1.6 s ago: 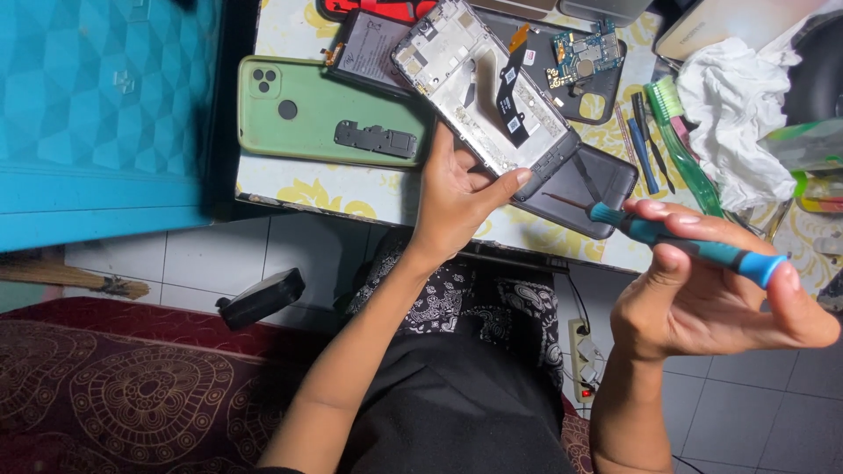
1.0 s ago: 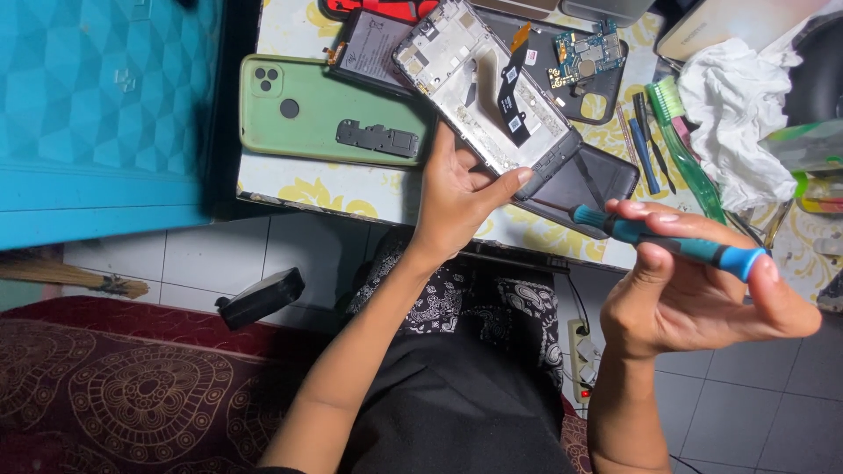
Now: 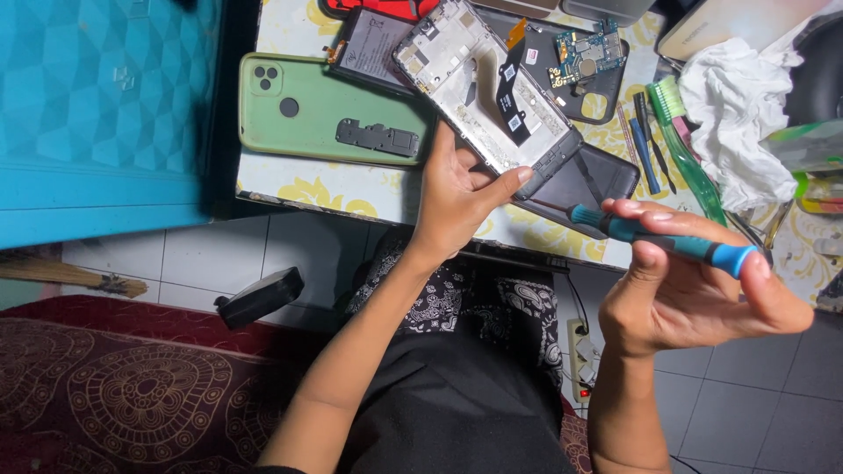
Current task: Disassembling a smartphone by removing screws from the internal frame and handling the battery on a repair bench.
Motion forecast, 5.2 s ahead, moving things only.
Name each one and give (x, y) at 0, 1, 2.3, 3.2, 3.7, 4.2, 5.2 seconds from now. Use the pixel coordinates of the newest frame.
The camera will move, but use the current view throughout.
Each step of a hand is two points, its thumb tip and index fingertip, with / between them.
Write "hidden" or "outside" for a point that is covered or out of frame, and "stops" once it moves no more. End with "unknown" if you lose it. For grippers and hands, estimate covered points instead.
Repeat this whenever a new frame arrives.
blue precision screwdriver: (639, 234) (617, 204) (604, 210) (597, 224) (605, 225) (624, 214) (601, 218)
left hand: (526, 172)/(480, 93) (526, 173)/(490, 111) (525, 172)/(482, 100) (524, 172)/(486, 107) stops
right hand: (654, 235)/(742, 268) (648, 207)/(705, 218) (597, 227)/(670, 228) (549, 215)/(683, 242) (556, 239)/(687, 248) (590, 215)/(717, 244) (603, 229)/(671, 254)

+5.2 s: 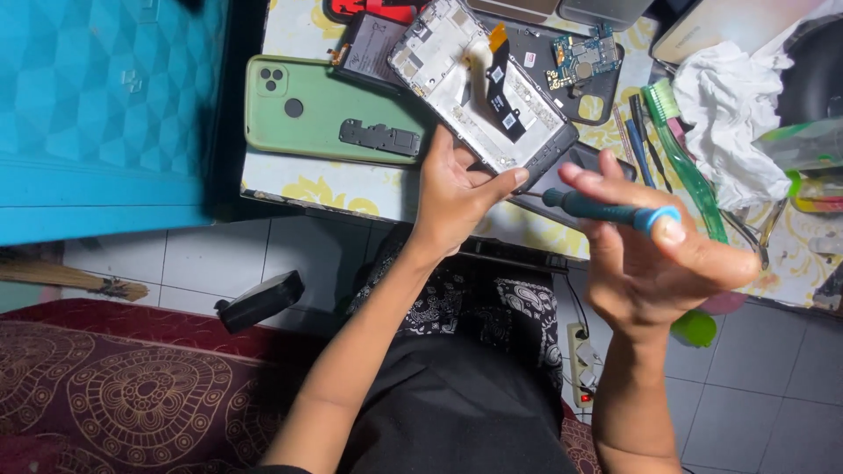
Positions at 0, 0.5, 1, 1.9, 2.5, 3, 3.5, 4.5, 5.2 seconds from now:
blue precision screwdriver: (597, 209) (622, 210) (617, 216) (668, 214) (672, 101) (689, 104) (688, 105) (694, 112) (690, 113)
phone inner frame with flex cable: (482, 93) (483, 95) (480, 93) (477, 97) (452, 131) (464, 159) (490, 159) (501, 158) (514, 163)
left hand: (522, 174)/(484, 108) (523, 173)/(487, 107) (523, 170)/(483, 102) (524, 170)/(477, 98) (501, 205)/(457, 130) (523, 223)/(467, 160) (551, 225)/(501, 182) (565, 221)/(502, 219) (568, 250)/(509, 171)
right hand: (599, 221)/(664, 242) (616, 215)/(715, 231) (585, 217)/(706, 247) (655, 200)/(787, 257) (668, 83)/(774, 122) (691, 87)/(797, 130) (689, 90)/(795, 133) (696, 97)/(805, 136) (677, 97)/(793, 136)

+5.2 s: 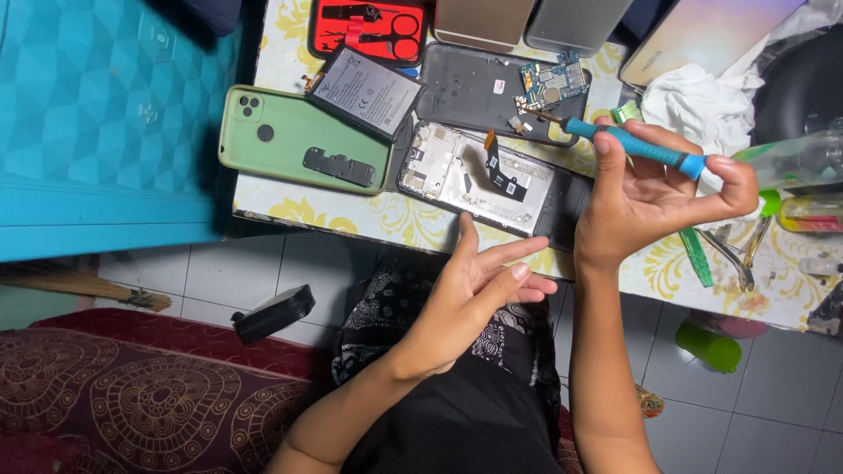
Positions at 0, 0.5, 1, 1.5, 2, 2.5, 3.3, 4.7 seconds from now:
blue precision screwdriver: (619, 140) (615, 138) (617, 135) (640, 136) (638, 136) (634, 138) (643, 133) (602, 135)
left hand: (520, 268)/(471, 192) (477, 100)/(494, 83) (491, 94)/(492, 99) (461, 95)/(482, 84) (470, 123)/(499, 127) (500, 88)/(502, 87) (474, 121)/(480, 108) (435, 228)/(410, 194)
right hand: (612, 123)/(706, 161) (613, 124)/(705, 160) (620, 120)/(703, 163) (652, 119)/(728, 162) (644, 119)/(727, 160) (641, 123)/(726, 162) (648, 124)/(740, 158) (589, 122)/(685, 143)

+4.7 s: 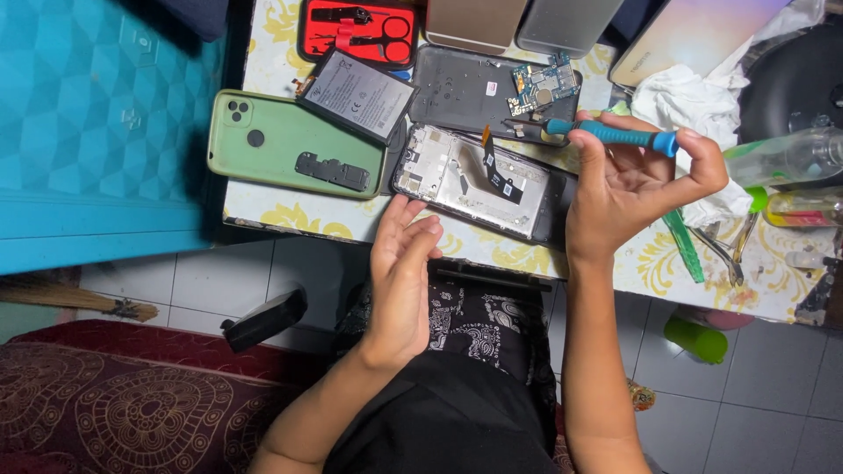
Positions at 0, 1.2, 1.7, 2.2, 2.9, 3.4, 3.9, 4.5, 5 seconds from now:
blue precision screwdriver: (595, 133) (659, 146) (657, 127) (655, 166) (593, 180) (586, 182) (582, 183) (551, 189) (614, 211)
phone inner frame with flex cable: (479, 183) (497, 189) (497, 158) (433, 93) (417, 99) (417, 101) (417, 100) (419, 87) (472, 102)
left hand: (431, 229)/(404, 195) (454, 206)/(437, 194) (522, 202)/(478, 144) (443, 125)/(378, 107) (433, 121)/(366, 108) (431, 124)/(367, 116) (430, 124)/(366, 116) (457, 133)/(414, 99) (502, 171)/(462, 103)
right hand: (582, 120)/(678, 140) (671, 144)/(764, 188) (674, 130)/(765, 169) (672, 163)/(776, 178) (605, 176)/(694, 176) (593, 182)/(684, 181) (588, 180)/(675, 184) (570, 176)/(610, 207) (621, 200)/(713, 221)

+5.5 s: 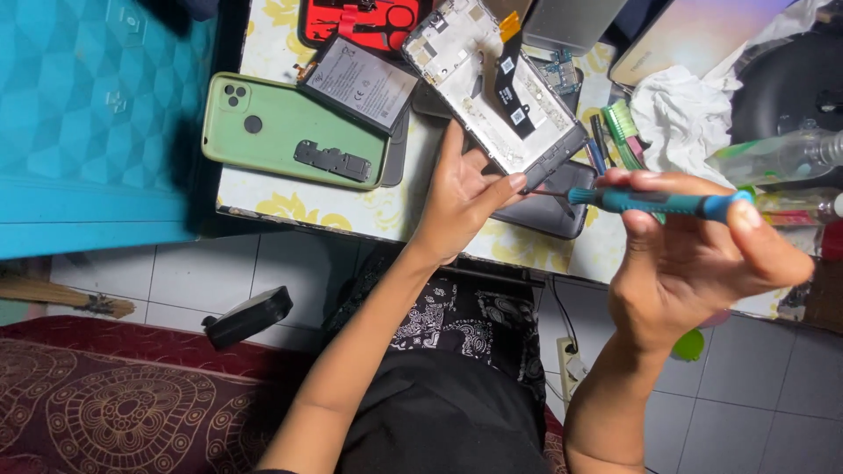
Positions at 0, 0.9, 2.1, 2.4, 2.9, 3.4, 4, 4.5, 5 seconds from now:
blue precision screwdriver: (635, 201) (580, 212) (572, 217) (578, 217) (577, 218) (569, 222) (573, 226) (592, 217) (620, 213)
phone inner frame with flex cable: (494, 92) (468, 86) (462, 86) (459, 86) (458, 81) (450, 83) stops
left hand: (518, 179)/(486, 118) (501, 171)/(438, 110) (497, 170)/(439, 116) (496, 171)/(437, 116) (498, 168)/(447, 103) (492, 164)/(434, 96) (490, 165)/(432, 99) (489, 165)/(429, 98) (487, 165)/(425, 104)
right hand: (640, 204)/(732, 218) (598, 214)/(658, 242) (570, 230)/(647, 247) (578, 215)/(652, 247) (579, 238)/(645, 253) (579, 215)/(630, 258) (548, 215)/(652, 266) (588, 207)/(681, 253) (639, 210)/(717, 260)

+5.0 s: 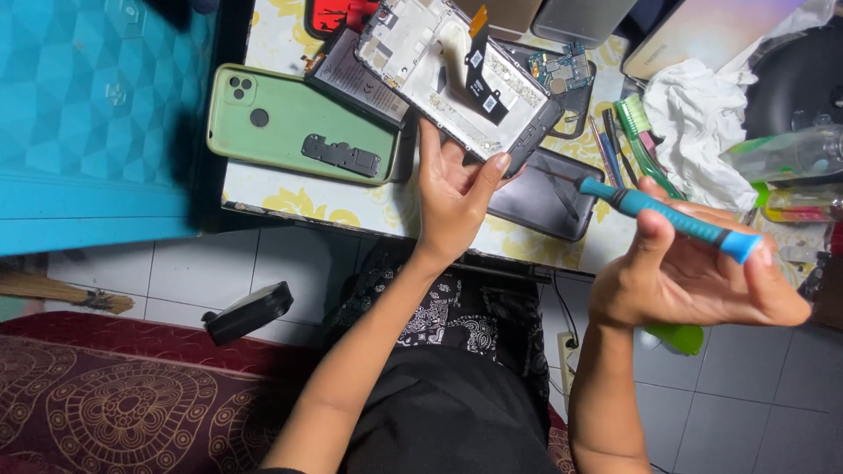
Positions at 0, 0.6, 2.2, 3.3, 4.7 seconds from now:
blue precision screwdriver: (645, 211) (615, 143) (652, 149) (629, 144) (686, 106)
phone inner frame with flex cable: (458, 79) (387, 88) (479, 172) stops
left hand: (500, 160)/(437, 98) (454, 157)/(380, 111) (534, 246)/(433, 182) (639, 414)/(681, 402) (463, 53)/(514, 15)
right hand: (665, 207)/(750, 259) (629, 143)/(678, 156) (671, 152)/(723, 169) (653, 144)/(706, 163) (712, 112)/(767, 126)

